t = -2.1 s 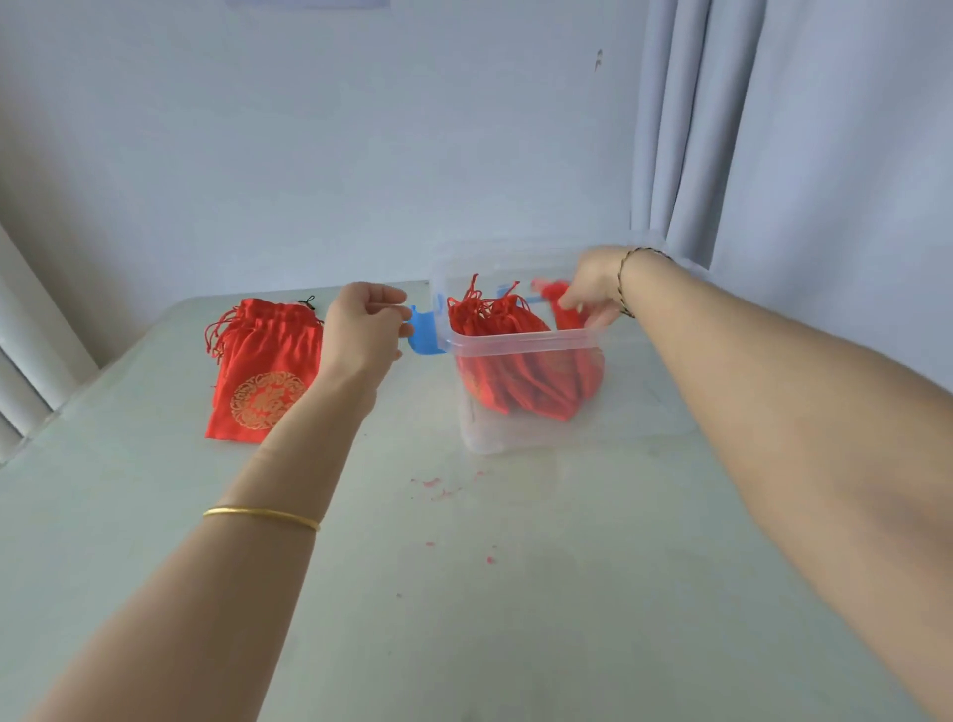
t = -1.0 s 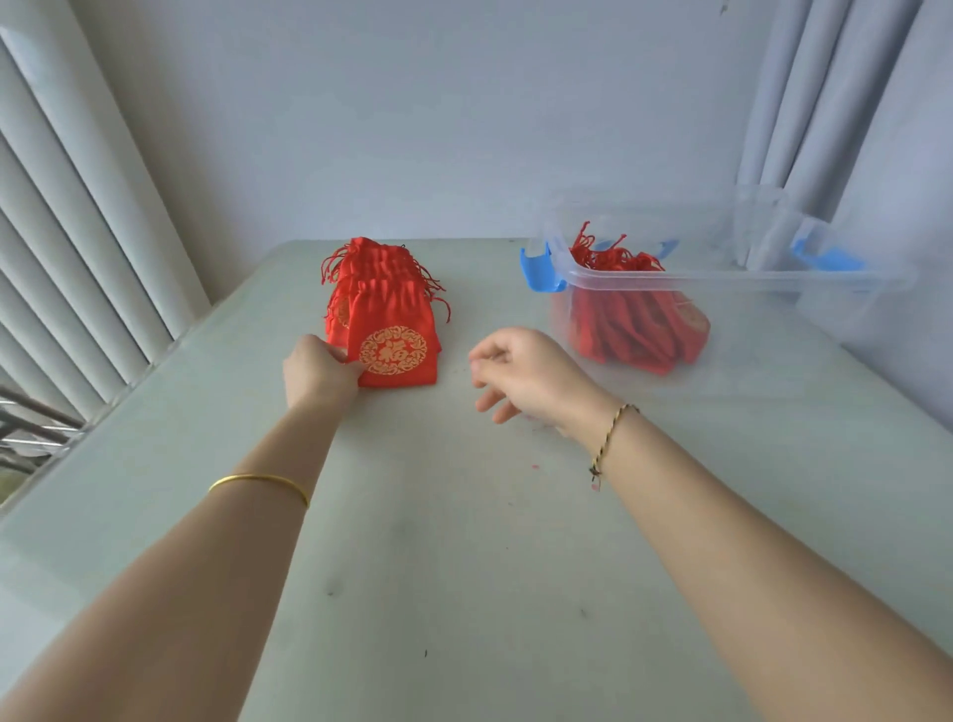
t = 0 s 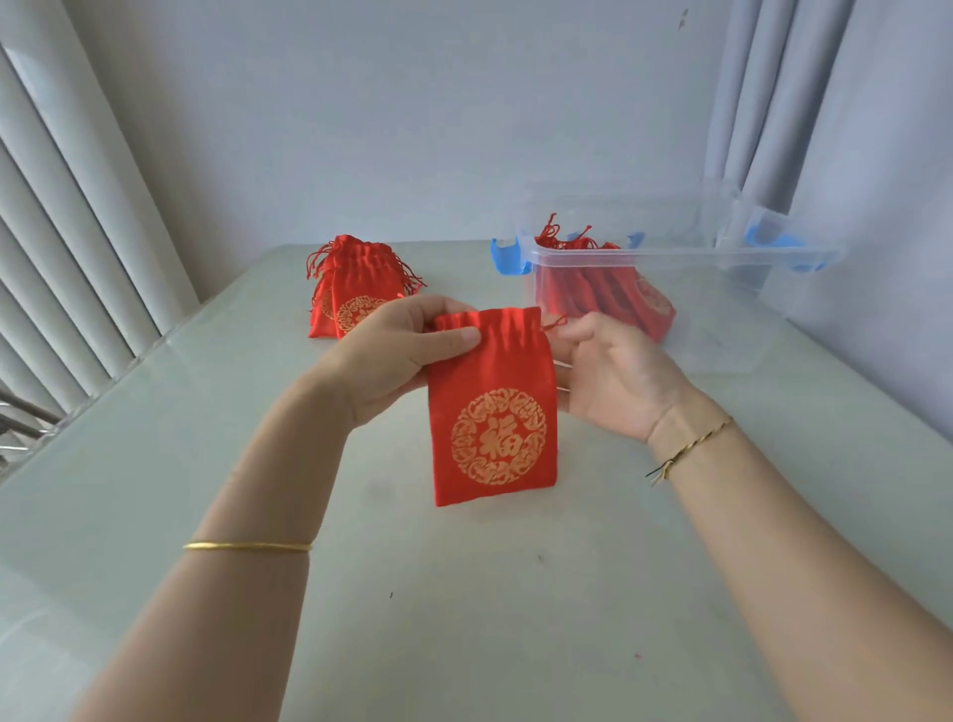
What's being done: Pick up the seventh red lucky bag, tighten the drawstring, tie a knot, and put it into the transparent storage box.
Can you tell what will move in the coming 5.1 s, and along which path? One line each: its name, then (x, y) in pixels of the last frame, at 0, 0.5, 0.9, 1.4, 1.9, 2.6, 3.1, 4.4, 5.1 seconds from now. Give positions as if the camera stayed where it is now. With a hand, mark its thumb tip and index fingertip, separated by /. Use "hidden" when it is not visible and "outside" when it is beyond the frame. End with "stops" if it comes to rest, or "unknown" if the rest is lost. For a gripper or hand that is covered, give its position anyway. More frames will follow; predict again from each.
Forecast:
red drawstring lucky bag: (493, 406) (487, 406) (501, 397) (508, 373) (474, 388) (489, 384) (520, 411) (506, 400) (524, 409)
left hand: (477, 335)/(488, 327) (475, 337)/(486, 329) (424, 334)/(436, 340) (374, 290)/(378, 313) (501, 292)/(520, 287) (500, 269)/(512, 269) (518, 286)/(540, 253) (452, 256)/(462, 291) (510, 301)/(526, 323)
right hand: (545, 337)/(525, 323) (562, 325)/(575, 362) (596, 294)/(613, 325) (637, 309)/(647, 311) (550, 214)/(544, 249) (517, 294)/(534, 324) (526, 288)/(501, 295) (576, 280)/(588, 315) (542, 299)/(529, 299)

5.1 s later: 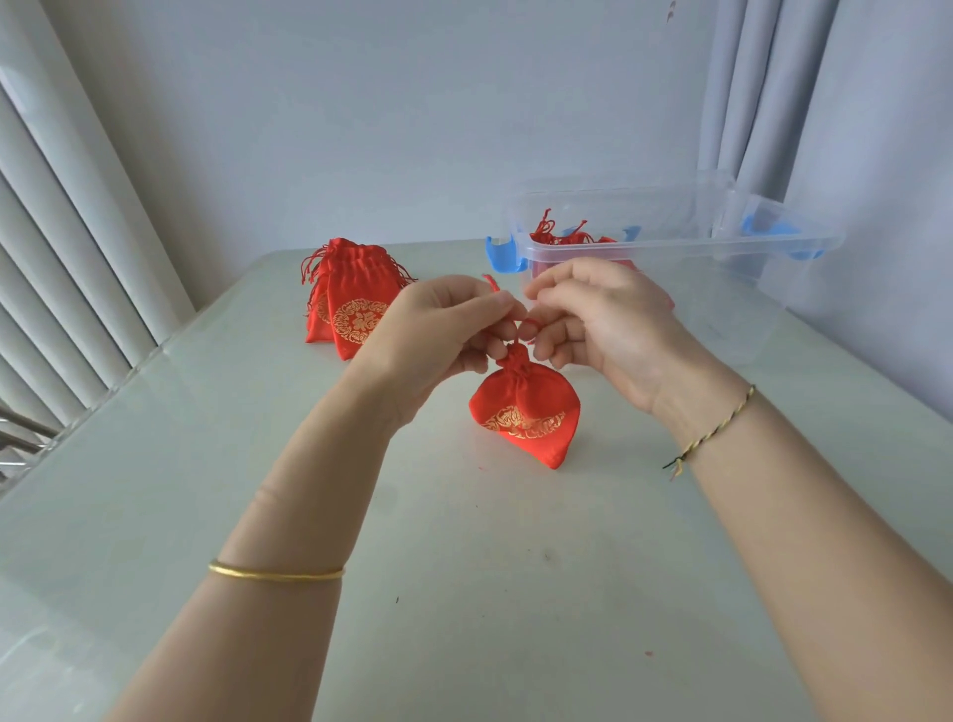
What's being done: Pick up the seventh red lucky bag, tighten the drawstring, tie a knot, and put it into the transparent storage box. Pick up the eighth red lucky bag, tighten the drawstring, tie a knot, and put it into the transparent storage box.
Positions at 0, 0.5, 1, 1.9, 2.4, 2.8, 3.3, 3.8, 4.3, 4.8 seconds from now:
red drawstring lucky bag: (526, 406) (513, 393) (519, 380) (507, 388) (578, 319) (691, 154) (675, 280) stops
red drawstring lucky bag: (362, 305) (362, 305) (362, 305) (362, 305) (362, 305) (362, 305) (373, 299) (378, 303) (491, 372) (506, 383)
left hand: (508, 298)/(525, 319) (497, 301)/(501, 320) (508, 276)/(517, 269) (469, 303)/(479, 308) (495, 261)/(508, 257) (459, 249)/(462, 231) (347, 321)/(318, 313) (362, 323)/(361, 315) (464, 397)/(470, 376) (472, 313)/(475, 312)
right hand: (540, 295)/(526, 295) (492, 330)/(502, 319) (526, 303)/(541, 311) (556, 318)/(563, 318) (587, 273)/(599, 294) (694, 91)/(696, 119) (642, 255)/(656, 250) (515, 168)/(487, 164) (500, 343)/(493, 322) (566, 313)/(550, 313)

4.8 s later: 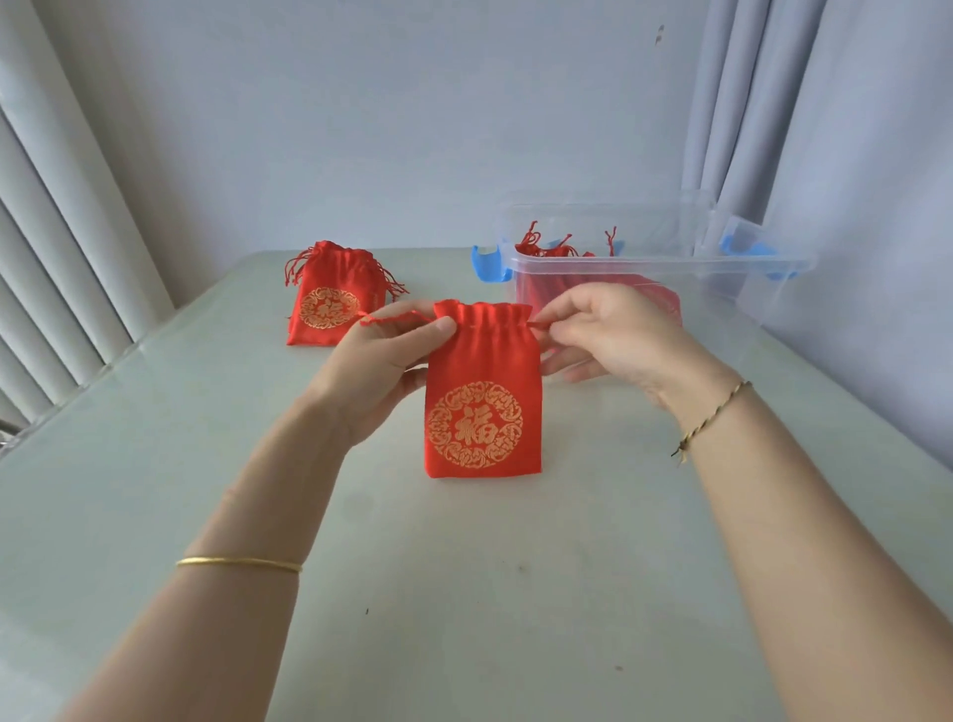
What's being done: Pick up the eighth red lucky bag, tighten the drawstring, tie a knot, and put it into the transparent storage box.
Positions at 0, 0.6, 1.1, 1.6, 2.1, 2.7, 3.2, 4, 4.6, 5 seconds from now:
red drawstring lucky bag: (484, 392) (480, 390) (477, 376) (472, 382) (478, 428) (475, 421) (478, 415) (488, 404) (498, 413) (496, 387)
left hand: (454, 321)/(456, 319) (400, 292)/(420, 330) (335, 297)/(333, 323) (504, 309)/(518, 306) (500, 289)/(510, 284) (496, 287)/(495, 303) (482, 311)/(473, 304) (472, 291)/(488, 236) (478, 291)/(491, 277) (403, 279)/(418, 312)
right hand: (547, 324)/(532, 323) (554, 303)/(574, 339) (589, 311)/(602, 322) (502, 237)/(503, 269) (522, 224)/(526, 259) (498, 286)/(481, 318) (503, 286)/(502, 318) (482, 298)/(482, 302) (532, 271)/(555, 304) (549, 257)/(568, 296)

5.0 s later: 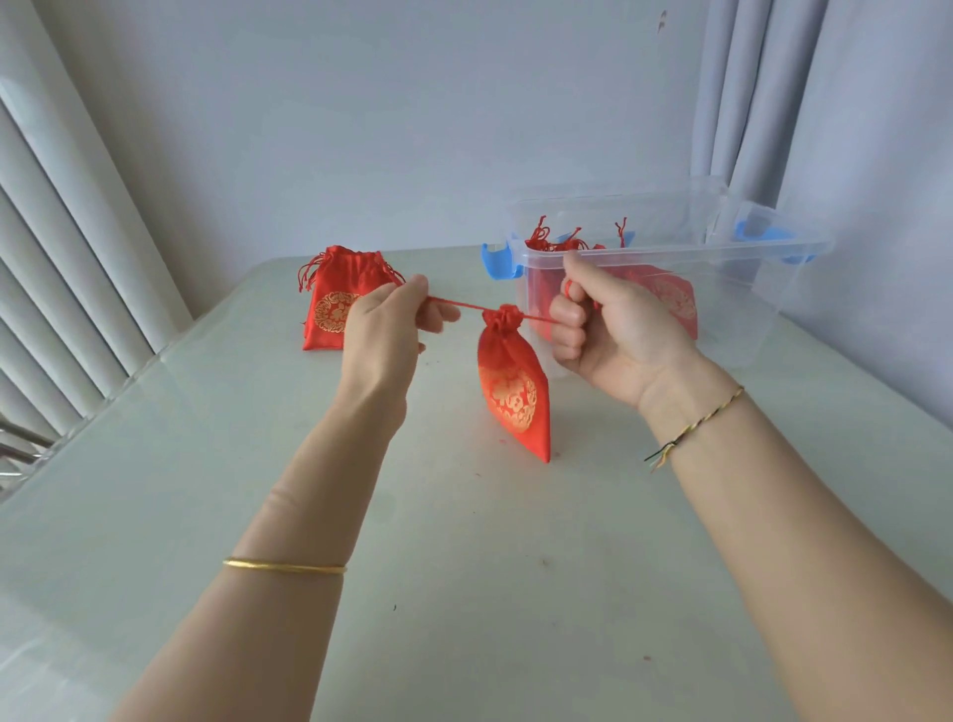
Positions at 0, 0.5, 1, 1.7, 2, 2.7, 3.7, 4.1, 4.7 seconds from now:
red drawstring lucky bag: (514, 384) (524, 410) (522, 414) (513, 402) (516, 392) (510, 371) (608, 326) (727, 140) (674, 288)
left hand: (416, 281)/(432, 312) (534, 338)/(541, 349) (517, 328)/(516, 345) (485, 313)/(488, 320) (484, 295)/(466, 266) (507, 307)/(511, 298) (564, 225)/(577, 226) (545, 190)/(560, 174) (426, 248)/(440, 225)
right hand: (560, 252)/(581, 290) (549, 244)/(556, 278) (538, 300)/(521, 313) (495, 331)/(493, 327) (520, 311)/(518, 319) (510, 307)/(529, 320) (619, 291)/(615, 306) (757, 103)/(743, 118) (633, 178)/(619, 176)

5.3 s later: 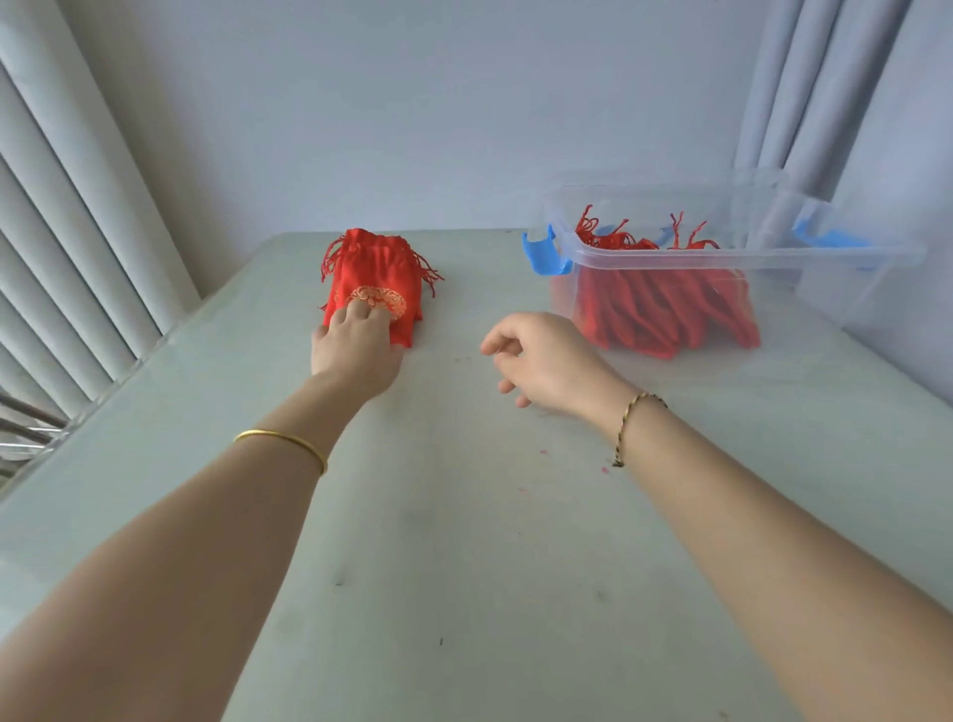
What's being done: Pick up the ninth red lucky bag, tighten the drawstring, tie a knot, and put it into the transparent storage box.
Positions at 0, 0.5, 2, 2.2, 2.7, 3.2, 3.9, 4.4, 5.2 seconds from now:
red drawstring lucky bag: (372, 293) (504, 451) (561, 412) (569, 407) (568, 399) (549, 336) (631, 437) (602, 449) (583, 441)
left hand: (395, 339)/(381, 305) (493, 409)/(492, 402) (509, 348)/(522, 324) (481, 339)/(503, 337) (460, 310)/(460, 315) (411, 273)/(404, 277) (644, 289)/(658, 300) (624, 258)/(638, 274) (590, 285)/(647, 251)
right hand: (507, 346)/(481, 345) (519, 428)/(516, 405) (672, 299)/(664, 342) (680, 291)/(676, 332) (684, 280)/(686, 322) (727, 292)/(726, 297) (669, 185)/(654, 259) (631, 248)/(613, 292) (610, 281)/(583, 295)

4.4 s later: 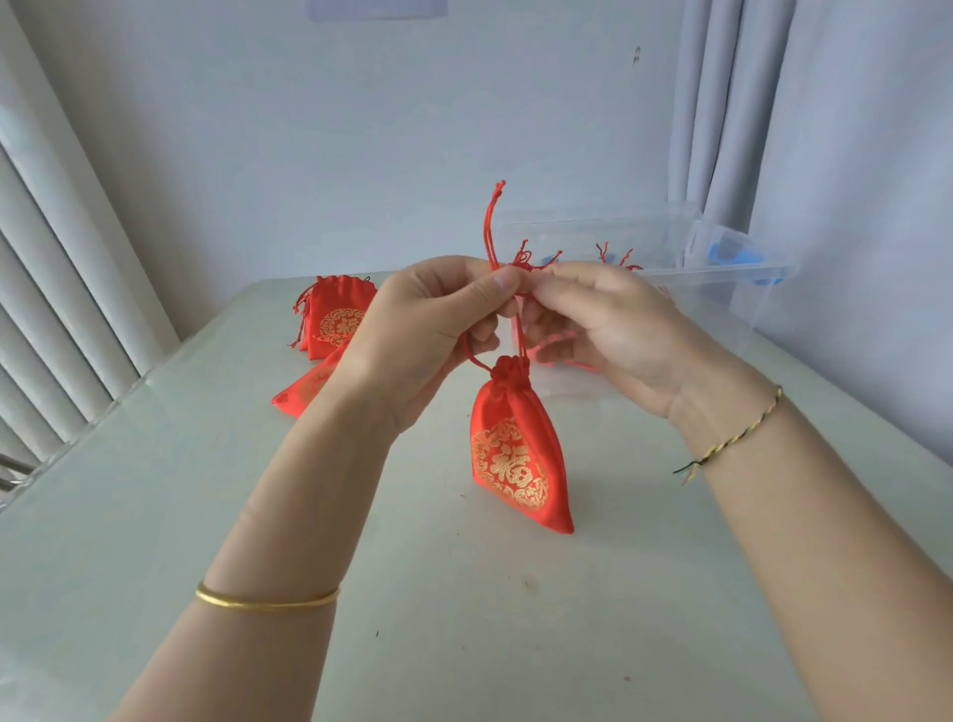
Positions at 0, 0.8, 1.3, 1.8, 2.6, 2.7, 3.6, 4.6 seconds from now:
red drawstring lucky bag: (517, 447) (504, 442) (488, 429) (516, 390) (499, 433) (509, 430) (507, 420) (506, 414)
left hand: (512, 280)/(527, 292) (494, 305)/(533, 274) (495, 291)/(515, 267) (393, 281)/(403, 310) (519, 327)/(516, 347) (513, 320)/(517, 342) (465, 293)/(461, 272) (473, 328)/(480, 335)
right hand: (523, 272)/(512, 309) (515, 301)/(492, 314) (532, 283)/(528, 310) (572, 278)/(594, 308) (551, 268)/(530, 293) (539, 301)/(522, 300) (506, 328)/(507, 336) (550, 338)/(549, 342)

